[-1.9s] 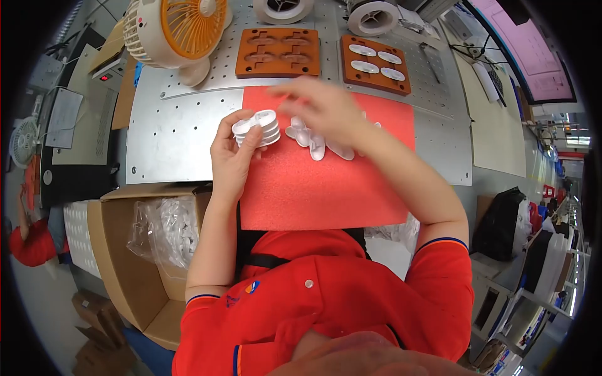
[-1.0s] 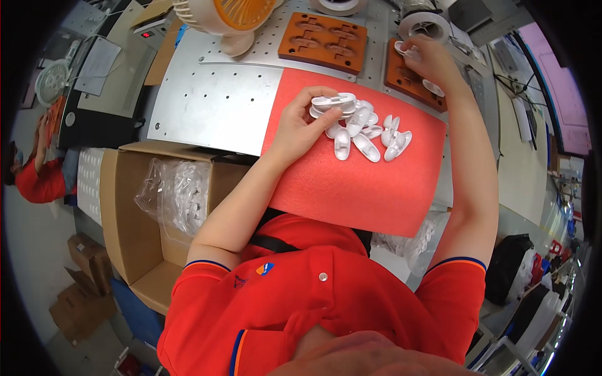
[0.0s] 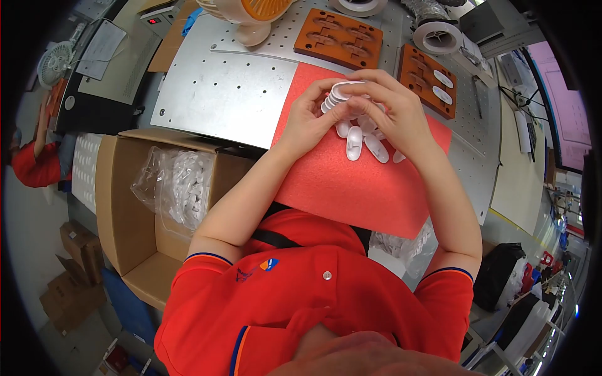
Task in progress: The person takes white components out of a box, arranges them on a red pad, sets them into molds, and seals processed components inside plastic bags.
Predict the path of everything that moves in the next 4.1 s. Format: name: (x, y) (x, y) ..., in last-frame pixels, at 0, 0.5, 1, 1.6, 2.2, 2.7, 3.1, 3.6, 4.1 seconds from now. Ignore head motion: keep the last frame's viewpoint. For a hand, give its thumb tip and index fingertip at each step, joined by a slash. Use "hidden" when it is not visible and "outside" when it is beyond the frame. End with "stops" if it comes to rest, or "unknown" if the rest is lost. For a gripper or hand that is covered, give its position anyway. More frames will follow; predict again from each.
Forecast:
stack of white oval components: (339, 100) (346, 104) (343, 103) (339, 114) (347, 108) (339, 103) (392, 132) (449, 261) hidden
white oval component: (388, 62) (361, 72) (346, 73) (352, 95) (371, 93) hidden hidden hidden hidden
white oval component: (443, 79) (443, 79) (443, 79) (443, 79) (443, 79) (443, 72) (424, 118) hidden hidden
white oval component: (442, 95) (442, 95) (442, 95) (442, 95) (444, 95) (433, 110) (418, 130) hidden hidden
left hand: (348, 107)/(344, 82) (344, 100)/(342, 81) (341, 96)/(338, 78) (340, 100)/(339, 85) (340, 99)/(339, 87) (327, 93)/(330, 84) (387, 119)/(386, 103) (449, 263)/(448, 252) (382, 277)/(402, 267)
right hand: (357, 101)/(347, 88) (373, 78)/(366, 71) (360, 81)/(354, 72) (351, 101)/(340, 85) (445, 96)/(444, 92) (443, 86)/(445, 76) (432, 126)/(426, 115) (459, 268)/(460, 258) (444, 229)/(464, 228)

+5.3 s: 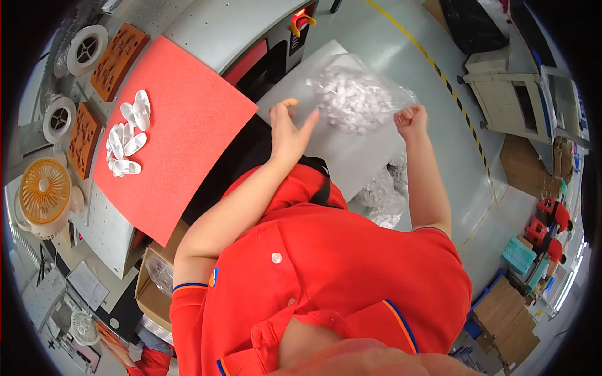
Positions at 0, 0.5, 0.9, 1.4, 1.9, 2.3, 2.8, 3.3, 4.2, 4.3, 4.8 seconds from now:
clear plastic bag of white components: (356, 98) (362, 102) (365, 102) (335, 112) (326, 110) (322, 110) (323, 110) (340, 106) (344, 112) (343, 112) (322, 112)
left hand: (318, 117)/(293, 101) (321, 98)/(316, 88) (304, 97)/(305, 102) (294, 105)/(294, 105) (295, 114)/(291, 111) (293, 115)/(292, 113) (291, 116)/(288, 114) (297, 118)/(296, 115) (288, 110)/(284, 111) (287, 111)/(284, 111) (284, 115)/(280, 115)
right hand: (413, 103)/(414, 110) (438, 109)/(436, 107) (448, 87)/(446, 83) (324, 102)/(326, 79) (309, 116)/(315, 112) (303, 114)/(306, 110) (309, 109)/(310, 108) (309, 114)/(310, 111) (478, 92)/(476, 81) (490, 95)/(488, 86) (305, 111)/(305, 108)

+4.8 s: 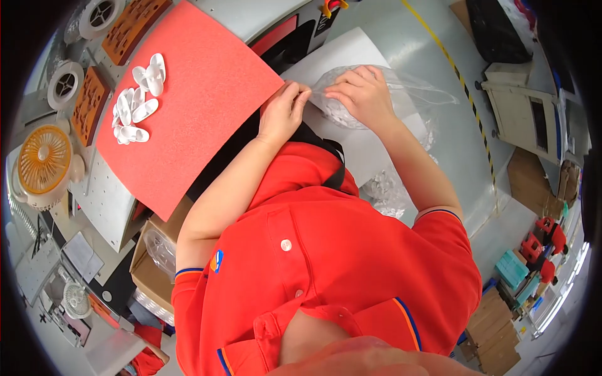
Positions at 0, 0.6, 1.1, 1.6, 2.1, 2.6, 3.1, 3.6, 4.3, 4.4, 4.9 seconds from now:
left hand: (308, 94)/(305, 93) (313, 93)/(311, 92) (316, 93)/(311, 92) (316, 95)/(311, 92) (317, 95)/(313, 93) (316, 94)/(313, 94) (323, 95)/(319, 93) (328, 95)/(325, 93) (325, 91)/(323, 90) (325, 91)/(324, 91) (312, 75)/(308, 75)
right hand: (331, 93)/(332, 90) (341, 91)/(344, 87) (336, 94)/(339, 91) (325, 94)/(330, 91) (323, 92)/(325, 90) (336, 89)/(336, 89) (351, 87)/(352, 88) (339, 89)/(340, 88) (384, 88)/(385, 89) (388, 88)/(389, 87) (451, 94)/(447, 94)

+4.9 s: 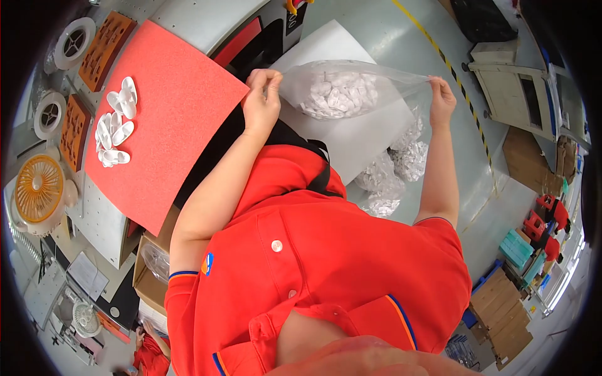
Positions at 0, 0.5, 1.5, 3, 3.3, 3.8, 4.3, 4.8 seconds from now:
clear plastic bag of white components: (339, 90) (348, 96) (335, 89) (357, 94) (355, 93) (354, 94) (349, 92) (344, 93)
left hand: (280, 76)/(276, 76) (275, 74)/(273, 74) (399, 106)/(410, 81) (404, 93)/(398, 90) (404, 92)/(399, 89) (397, 91)/(391, 87) (392, 89)/(385, 86) (381, 88)/(375, 85)
right hand: (431, 78)/(428, 78) (424, 94)/(421, 90) (420, 93)/(418, 91) (411, 92)/(410, 94) (410, 92)/(408, 91) (407, 93)/(408, 94) (402, 91)/(405, 93) (399, 90)/(402, 91)

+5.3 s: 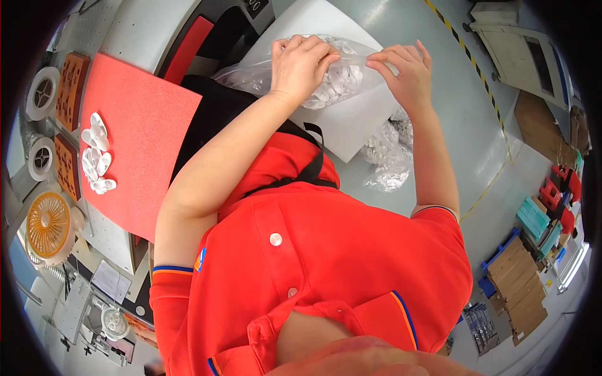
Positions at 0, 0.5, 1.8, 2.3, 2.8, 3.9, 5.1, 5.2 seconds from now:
clear plastic bag of white components: (318, 74) (317, 73) (309, 68) (301, 70) (297, 75) stops
left hand: (337, 58)/(330, 56) (336, 62)/(328, 58) (324, 61)/(319, 60) (316, 65)/(310, 65) (301, 66)/(298, 65) (291, 61)/(289, 61) (298, 63)/(293, 64) (298, 66)/(292, 63)
right hand: (371, 60)/(375, 61) (369, 59)/(373, 59) (339, 59)/(346, 59) (331, 62)/(337, 62) (334, 59)/(339, 60) (327, 52)/(333, 55) (314, 57)/(318, 55) (318, 54)/(322, 53)

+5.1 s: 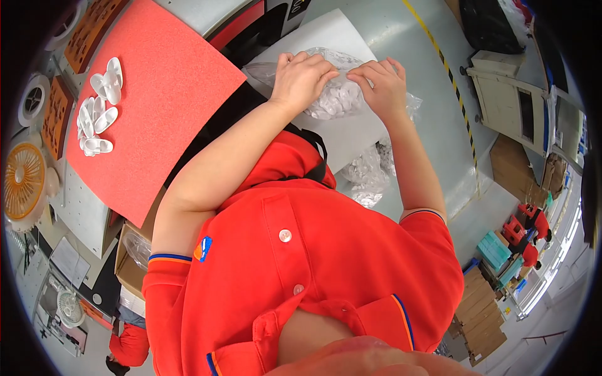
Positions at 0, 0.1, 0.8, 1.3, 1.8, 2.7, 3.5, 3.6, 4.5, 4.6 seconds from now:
clear plastic bag of white components: (327, 85) (328, 85) (320, 86) (317, 86) (314, 87) (315, 85) (324, 85) (324, 84) (335, 84) (335, 86)
left hand: (334, 75)/(329, 75) (334, 78)/(329, 74) (289, 76)/(283, 72) (293, 76)/(288, 76) (292, 75)/(288, 74) (292, 72)/(288, 72) (302, 73)/(299, 73) (305, 70)/(302, 70) (321, 72)/(315, 67) (347, 80)/(344, 76)
right hand: (351, 75)/(354, 74) (354, 73)/(357, 73) (334, 76)/(338, 73) (308, 74)/(313, 72) (304, 72)/(309, 70) (319, 72)/(323, 69) (338, 72)/(342, 72) (338, 71)/(341, 71) (373, 74)/(375, 76) (368, 75)/(371, 77)

